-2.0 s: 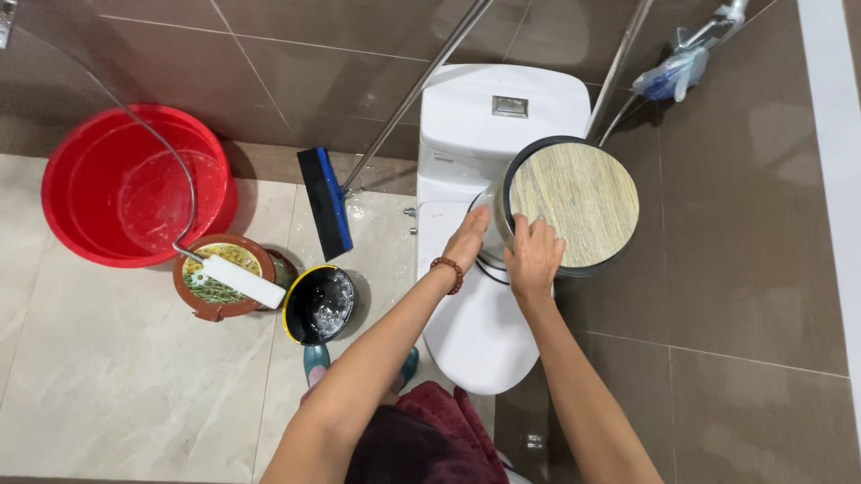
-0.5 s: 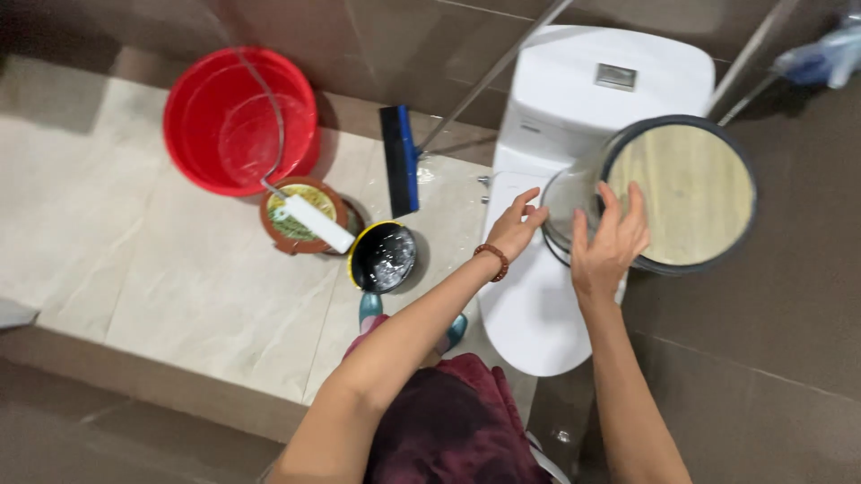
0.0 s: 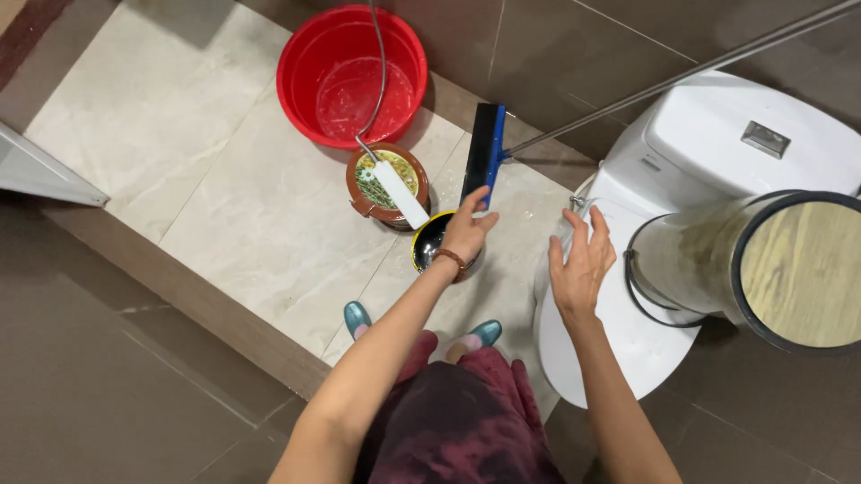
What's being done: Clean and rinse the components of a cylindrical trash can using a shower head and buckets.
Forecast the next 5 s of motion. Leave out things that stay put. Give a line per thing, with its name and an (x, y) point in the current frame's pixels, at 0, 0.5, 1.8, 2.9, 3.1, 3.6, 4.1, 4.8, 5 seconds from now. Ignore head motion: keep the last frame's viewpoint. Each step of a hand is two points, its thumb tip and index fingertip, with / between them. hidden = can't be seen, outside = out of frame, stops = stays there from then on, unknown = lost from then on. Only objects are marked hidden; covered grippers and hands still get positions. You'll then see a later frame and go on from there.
white handheld shower head: (400, 194) (400, 194) (400, 194) (400, 194) (400, 194) (400, 194) (400, 194) (425, 174) (426, 169)
left hand: (497, 217)/(486, 189) (321, 176)/(307, 148) outside outside outside outside outside (390, 48)/(402, 39) (389, 60)/(402, 50)
right hand: (552, 241)/(567, 212) (402, 185)/(407, 156) (321, 53)/(330, 33) outside (351, 3)/outside outside (385, 46)/(389, 44) (428, 155)/(416, 174) (431, 146)/(422, 173)

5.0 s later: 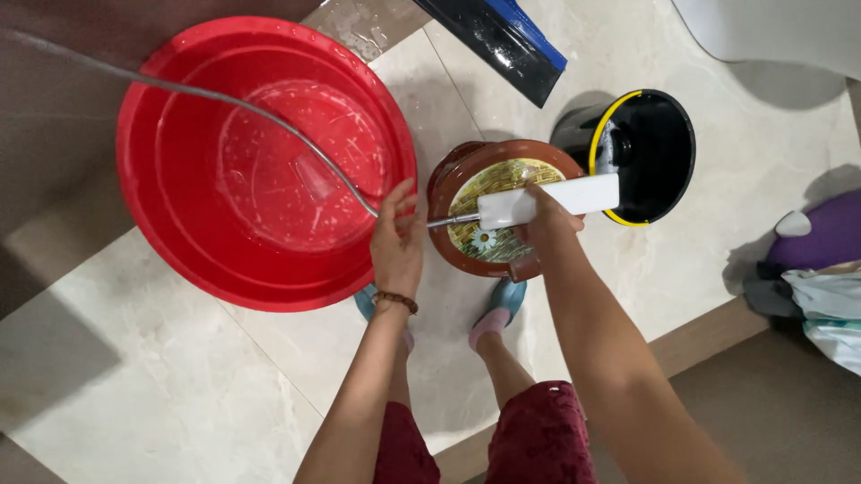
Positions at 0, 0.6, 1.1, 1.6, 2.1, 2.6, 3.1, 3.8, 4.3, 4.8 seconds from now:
black bucket with yellow handle: (639, 157) (639, 157) (611, 173) (642, 144) (655, 55) (252, 204) (43, 283) outside (51, 206) (70, 377)
white handheld shower head: (548, 200) (570, 216) (655, 285) (686, 272) (683, 249) (319, 344) outside outside (67, 343) outside
left hand: (420, 213)/(407, 181) (533, 189)/(550, 172) (590, 229)/(595, 228) (644, 198)/(645, 197) (660, 177)/(692, 157) (258, 343)/(250, 324) outside outside outside outside
right hand: (528, 181)/(558, 212) (535, 203)/(563, 204) (660, 277)/(646, 268) (690, 263)/(674, 255) (659, 265)/(660, 238) (273, 420)/(294, 336) outside outside (32, 420)/(39, 318) outside

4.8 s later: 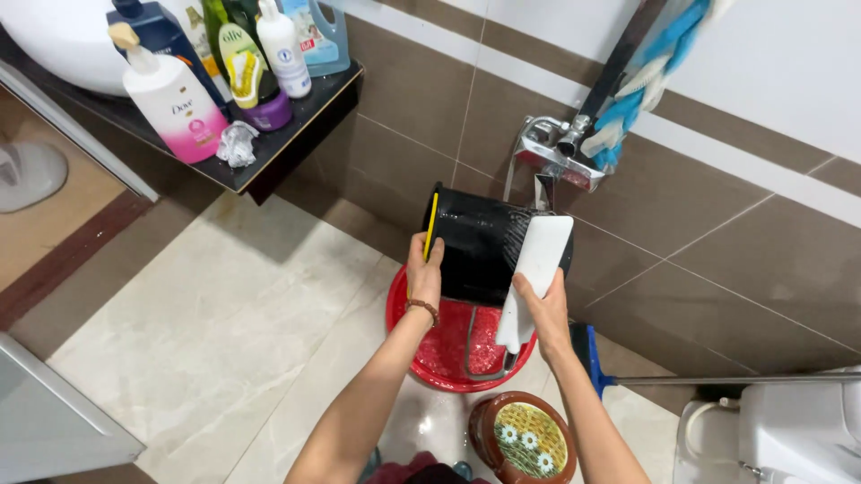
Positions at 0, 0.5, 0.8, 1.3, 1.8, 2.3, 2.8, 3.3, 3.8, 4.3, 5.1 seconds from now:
black bucket with yellow handle: (487, 247) (459, 251) (450, 225) (445, 227) (428, 222) (461, 243) (431, 246) (432, 250) (442, 259) (434, 222) (485, 246)
white handheld shower head: (534, 280) (496, 266) (515, 276) (536, 271) (555, 253) (490, 253) (511, 254) (495, 274) (501, 246) (523, 280) (560, 297)
left hand: (438, 238)/(435, 239) (427, 253)/(420, 257) (395, 230)/(396, 235) (370, 243)/(375, 243) (346, 246)/(353, 236) (427, 236)/(421, 240) (459, 271)/(455, 263) (441, 300)/(450, 300) (440, 317)/(442, 320) (443, 266)/(449, 261) (435, 231)/(430, 220)
right hand: (514, 278)/(530, 269) (480, 265)/(498, 256) (504, 271)/(522, 263) (519, 263)/(535, 258) (545, 248)/(545, 234) (484, 248)/(491, 236) (505, 243)/(509, 233) (487, 261)/(484, 248) (495, 230)/(493, 225) (509, 271)/(512, 263) (563, 275)/(552, 280)

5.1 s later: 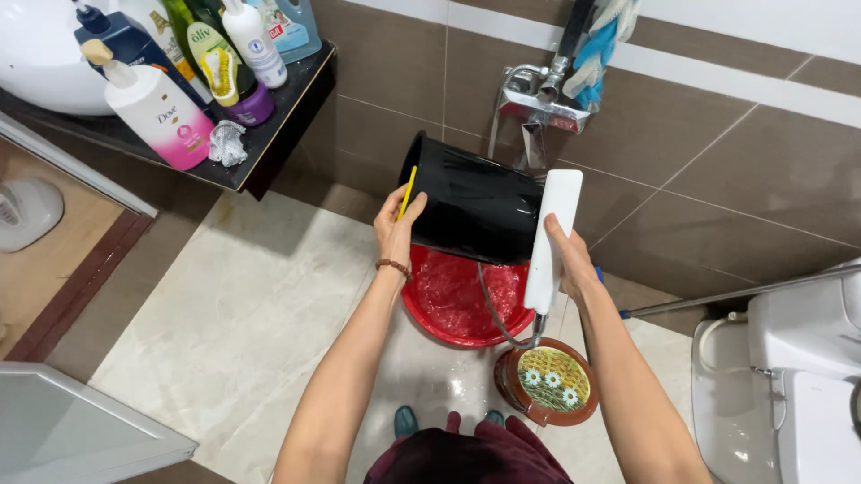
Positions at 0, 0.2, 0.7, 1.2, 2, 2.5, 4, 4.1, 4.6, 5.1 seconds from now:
black bucket with yellow handle: (471, 202) (468, 195) (468, 197) (458, 195) (449, 210) (443, 229) (436, 217) (425, 213) (429, 224) (419, 186)
white handheld shower head: (553, 239) (555, 230) (543, 239) (520, 247) (532, 237) (504, 222) (492, 228) (495, 241) (498, 209) (526, 230)
left hand: (420, 194)/(414, 185) (416, 189)/(416, 184) (434, 155)/(420, 160) (451, 162)/(429, 158) (428, 175)/(412, 171) (424, 187)/(410, 190) (447, 267)/(458, 266) (442, 261)/(452, 262) (439, 280)/(443, 282) (436, 212)/(445, 197)
right hand: (552, 217)/(544, 226) (557, 207)/(545, 211) (541, 222)/(539, 219) (515, 231)/(519, 230) (518, 226)/(523, 224) (505, 198)/(501, 187) (492, 192)/(478, 201) (490, 207)/(479, 214) (495, 175)/(492, 184) (525, 202)/(519, 202)

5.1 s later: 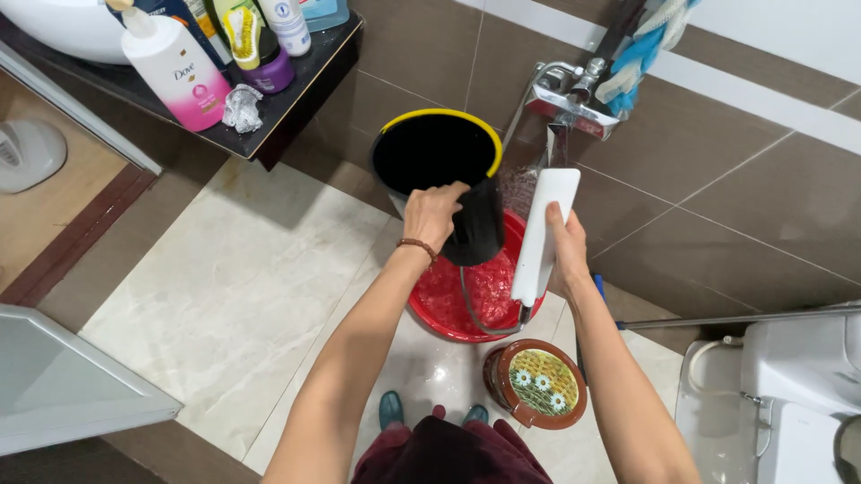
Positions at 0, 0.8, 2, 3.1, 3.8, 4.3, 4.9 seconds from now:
black bucket with yellow handle: (441, 177) (458, 200) (456, 212) (493, 264) (494, 244) (462, 214) (432, 191)
white handheld shower head: (545, 234) (573, 243) (584, 235) (560, 266) (596, 259) (528, 229) (470, 170)
left hand: (455, 206)/(467, 192) (374, 207)/(370, 210) (358, 243)/(364, 235) (525, 217)/(519, 206) (520, 273)/(530, 268) (485, 261)/(493, 259) (440, 245)/(444, 247)
right hand: (548, 205)/(540, 205) (596, 214)/(577, 212) (613, 203)/(578, 204) (575, 236)/(545, 233) (611, 224)/(583, 222) (538, 189)/(519, 195) (476, 127)/(467, 148)

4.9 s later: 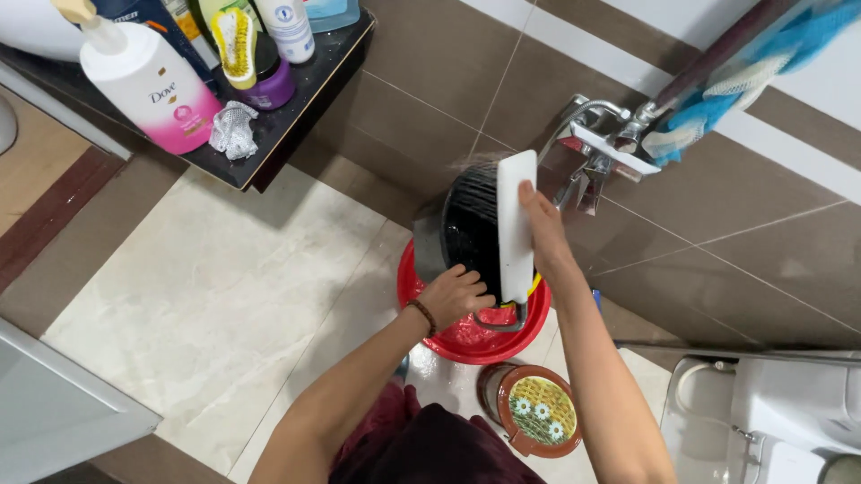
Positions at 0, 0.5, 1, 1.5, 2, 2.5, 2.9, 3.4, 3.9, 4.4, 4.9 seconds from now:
black bucket with yellow handle: (468, 239) (459, 231) (519, 270) (545, 269) (523, 254) (485, 240) (460, 215) (479, 211) (500, 221) (553, 268) (558, 278)
white handheld shower head: (517, 226) (519, 264) (555, 297) (565, 320) (548, 302) (535, 278) (567, 232) (560, 198) (611, 208) (740, 175) (786, 175)
left hand: (476, 301)/(481, 303) (485, 226)/(501, 217) (563, 298)/(553, 277) (562, 325)/(556, 301) (547, 303)/(543, 284) (525, 270)/(530, 241) (482, 237)/(500, 228) (498, 242)/(518, 241) (526, 235)/(547, 227) (609, 255)/(613, 233) (645, 263)/(633, 242)
right hand: (529, 184)/(512, 198) (533, 237)/(521, 233) (582, 275)/(569, 277) (630, 262)/(612, 249) (560, 302)/(556, 292) (529, 278)/(543, 256) (560, 227)/(572, 217) (556, 204)/(567, 189) (609, 205)/(619, 191) (746, 163)/(764, 139) (818, 151)/(821, 135)

